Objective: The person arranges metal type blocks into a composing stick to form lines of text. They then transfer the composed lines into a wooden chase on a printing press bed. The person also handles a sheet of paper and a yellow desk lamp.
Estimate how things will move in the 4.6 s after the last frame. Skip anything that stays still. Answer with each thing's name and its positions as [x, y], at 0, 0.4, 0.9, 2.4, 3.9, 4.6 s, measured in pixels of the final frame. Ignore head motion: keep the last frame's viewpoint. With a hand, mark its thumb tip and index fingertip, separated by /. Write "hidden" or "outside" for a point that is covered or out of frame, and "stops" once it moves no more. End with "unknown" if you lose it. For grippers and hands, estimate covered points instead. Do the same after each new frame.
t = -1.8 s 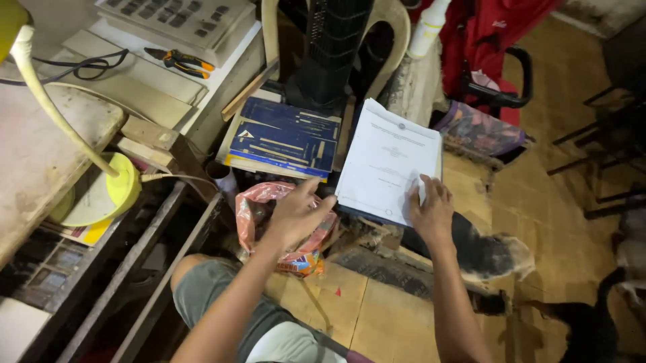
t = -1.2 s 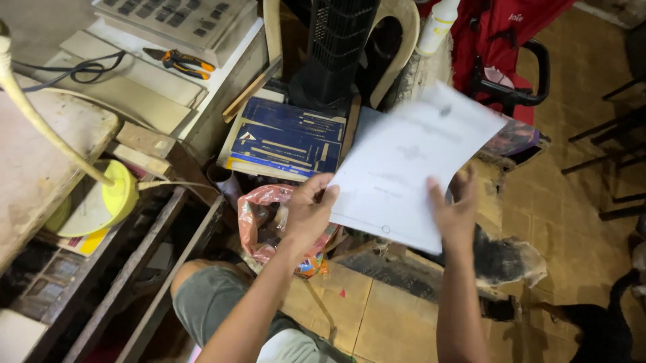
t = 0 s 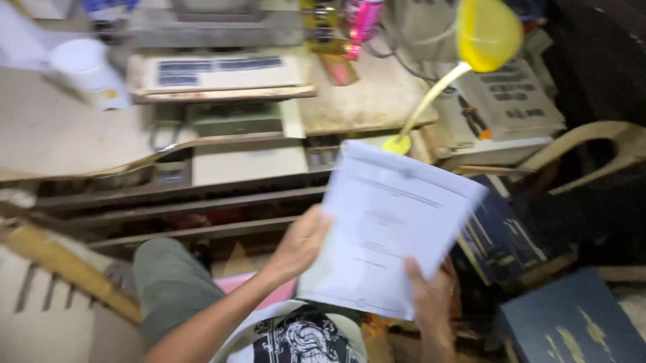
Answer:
stack of white printed paper: [394, 230] [269, 237] [274, 241] [273, 244] stops
left hand: [332, 218]/[338, 223] [196, 254]/[215, 232] [210, 257]/[223, 240] [230, 265]/[226, 242] stops
right hand: [411, 262]/[412, 258] [305, 254]/[301, 246] [310, 263]/[306, 252] stops

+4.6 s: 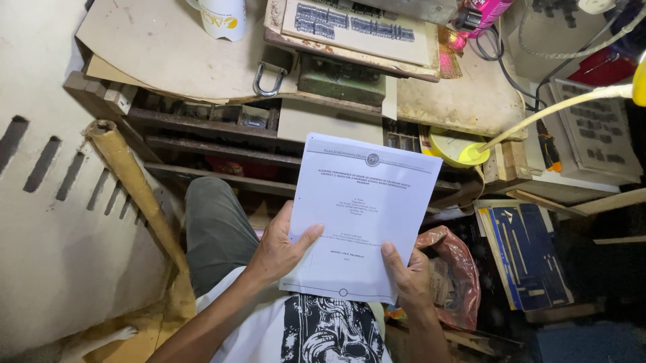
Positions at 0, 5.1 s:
stack of white printed paper: [359, 220] [481, 142]
left hand: [320, 227]/[316, 203] [236, 224]/[235, 218]
right hand: [386, 248]/[379, 237] [503, 173]/[496, 185]

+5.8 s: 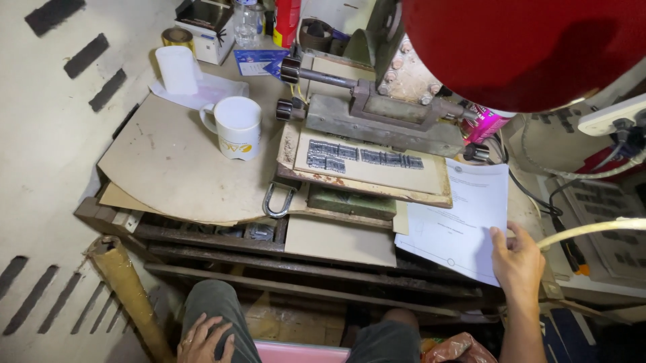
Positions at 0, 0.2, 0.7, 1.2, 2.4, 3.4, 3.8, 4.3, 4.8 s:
stack of white printed paper: [462, 217] [460, 215] [460, 215] [460, 215] [461, 215] [401, 314] [375, 281] [364, 305] [348, 287]
wooden type case drawer: [303, 288] [303, 288] [303, 288] [306, 272] [301, 312] stops
beige rectangular cardboard sheet: [340, 241] [340, 241] [340, 241] [340, 241] [340, 241] [332, 242] [313, 240] [295, 285] [292, 279]
left hand: [233, 334]/[234, 325] [229, 334]/[227, 325] [194, 249]/[191, 253] [201, 261]/[193, 267] [305, 267]/[307, 268] [314, 264]/[310, 247] [286, 261]/[296, 264] [288, 352]/[286, 349] [296, 301]/[301, 290]
right hand: [497, 229]/[505, 225] [503, 235]/[527, 226] [451, 293]/[439, 292] [450, 292]/[448, 301] [499, 262]/[469, 265] outside/[421, 362] [407, 333]/[399, 322] outside/[405, 353] [386, 343]/[387, 329]

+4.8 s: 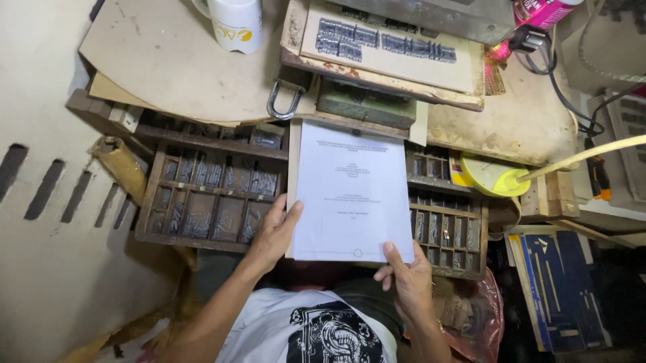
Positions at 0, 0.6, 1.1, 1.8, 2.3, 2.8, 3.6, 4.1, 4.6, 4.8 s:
stack of white printed paper: [353, 192] [423, 266] [422, 236] [417, 229] [410, 223] [399, 213] stops
beige rectangular cardboard sheet: [296, 182] [317, 167] [315, 162] [326, 145] [326, 137] stops
left hand: [299, 203]/[305, 195] [264, 151]/[260, 164] [269, 178]/[271, 170] [282, 136]/[272, 152] [193, 201]/[191, 196] [271, 102]/[264, 81] [315, 45]/[312, 31] [324, 61]/[314, 30] [326, 63]/[316, 39] [328, 60]/[316, 38]
right hand: [387, 245]/[389, 235] [443, 312]/[441, 311] [441, 271]/[438, 269] [440, 260]/[435, 259] unknown

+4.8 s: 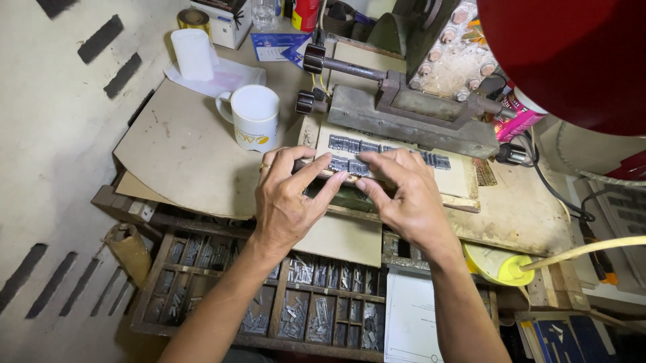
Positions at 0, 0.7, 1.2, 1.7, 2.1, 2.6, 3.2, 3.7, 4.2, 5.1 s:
short line of metal type: [349, 165] [349, 166] [350, 165] [350, 164] [349, 165] [350, 165] [350, 165] [354, 166] [382, 170] [387, 171]
left hand: [340, 175]/[329, 157] [330, 173]/[328, 158] [345, 175]/[329, 157] [341, 177]/[329, 158] [334, 179]/[329, 159] [332, 181]/[328, 160] [334, 183]/[332, 159] [338, 185]/[335, 161] [367, 195]/[362, 169] [369, 197]/[368, 170]
right hand: [360, 182]/[359, 157] [377, 178]/[371, 162] [366, 176]/[369, 156] [375, 178]/[372, 155] [366, 176]/[365, 151] [379, 178]/[376, 160] [381, 180]/[375, 171] [382, 178]/[376, 166] [409, 181]/[405, 168] [410, 181]/[411, 169]

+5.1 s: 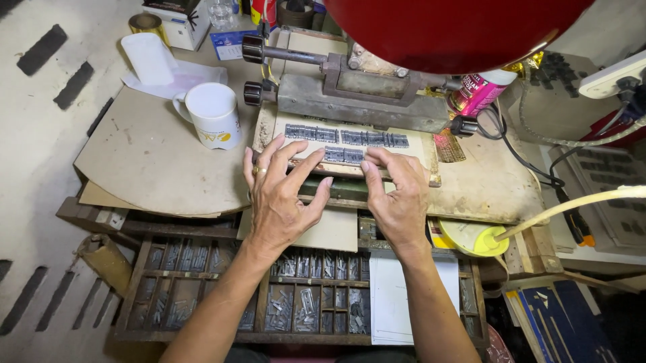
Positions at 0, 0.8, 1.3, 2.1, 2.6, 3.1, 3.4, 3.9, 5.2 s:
left hand: [329, 182]/[325, 156] [326, 182]/[324, 157] [324, 182]/[324, 158] [323, 183]/[324, 155] [324, 184]/[324, 156] [303, 180]/[289, 152] [311, 182]/[280, 124] [308, 177]/[283, 124] [308, 176]/[287, 124]
right hand: [367, 162]/[366, 150] [372, 157]/[366, 150] [376, 163]/[367, 153] [362, 159]/[366, 149] [376, 162]/[369, 154] [375, 166]/[368, 156] [375, 166]/[369, 157] [374, 164]/[368, 157] [419, 150]/[415, 138]

